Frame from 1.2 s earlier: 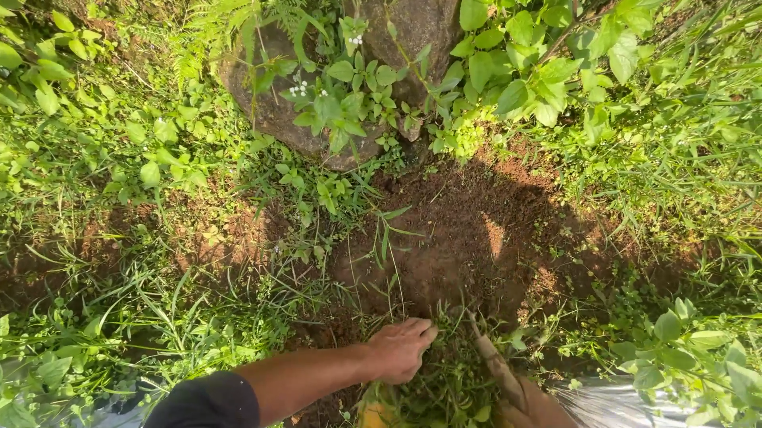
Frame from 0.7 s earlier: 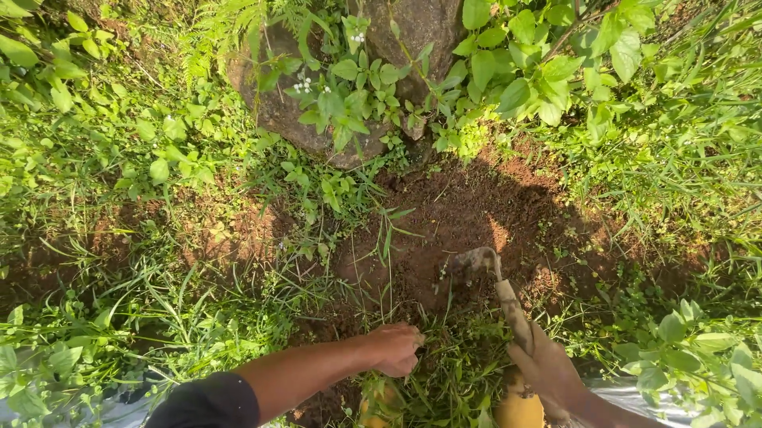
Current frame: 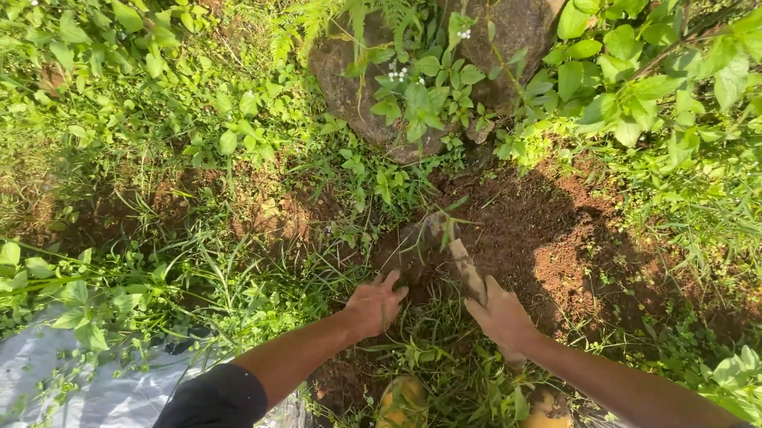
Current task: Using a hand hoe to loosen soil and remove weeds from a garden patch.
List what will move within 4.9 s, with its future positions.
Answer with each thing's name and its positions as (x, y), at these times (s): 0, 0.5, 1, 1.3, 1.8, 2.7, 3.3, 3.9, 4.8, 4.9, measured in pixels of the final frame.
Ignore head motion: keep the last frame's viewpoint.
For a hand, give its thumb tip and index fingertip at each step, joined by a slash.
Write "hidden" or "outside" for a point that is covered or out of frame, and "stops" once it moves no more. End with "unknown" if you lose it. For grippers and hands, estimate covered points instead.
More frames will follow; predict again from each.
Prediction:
hand hoe with wooden handle: (466, 269) (464, 263) (473, 287) (460, 275) (453, 274) (454, 284) (432, 270) (425, 264) (422, 272) (422, 271)
left hand: (385, 313)/(405, 289) (391, 312)/(408, 280) (381, 308)/(400, 270) (373, 298)/(391, 281) (391, 272)/(386, 283) (363, 290)/(354, 295) (353, 284)/(353, 284) (364, 282)/(357, 287) (348, 290)/(359, 269) (346, 285)/(355, 255)
right hand: (468, 301)/(478, 305) (463, 298)/(475, 293) (476, 323)/(485, 326) (461, 310)/(472, 313) (457, 309)/(466, 306) (458, 323)/(467, 320) (428, 301)/(441, 292) (422, 299)/(433, 293) (419, 303)/(435, 286) (418, 304)/(433, 284)

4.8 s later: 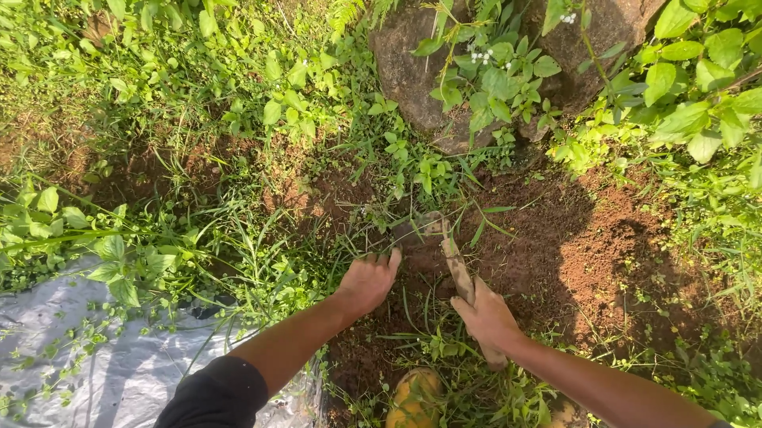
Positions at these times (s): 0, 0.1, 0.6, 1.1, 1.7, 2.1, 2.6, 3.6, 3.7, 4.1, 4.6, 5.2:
hand hoe with wooden handle: (457, 267) (457, 267) (437, 257) (440, 259) (446, 301) (460, 261) (446, 272) (476, 299) (479, 290) (447, 280) (475, 296) (530, 359)
bunch of pulled green weeds: (470, 373) (470, 373) (470, 373) (470, 373) (470, 373) (470, 373) (470, 373) (470, 373) (470, 373) (470, 373) (470, 373) (492, 388)
left hand: (376, 277)/(389, 257) (374, 272)/(385, 242) (381, 275)/(372, 277) (378, 299)/(368, 301) (378, 309)/(406, 288) (393, 317)/(396, 306) (388, 309)/(388, 293) (388, 327)/(424, 311) (389, 327)/(424, 310) (388, 322)/(424, 308) (417, 324)/(438, 308) (437, 344)/(470, 349)
right hand: (452, 299)/(468, 283) (451, 299)/(466, 281) (439, 287)/(457, 264) (443, 290)/(459, 271) (455, 334)/(463, 315) (456, 294)/(468, 290) (448, 306)/(465, 284) (487, 335)/(493, 322) (485, 325)/(491, 318) (460, 313)/(465, 309) (492, 331)/(500, 303) (548, 400)/(547, 372)

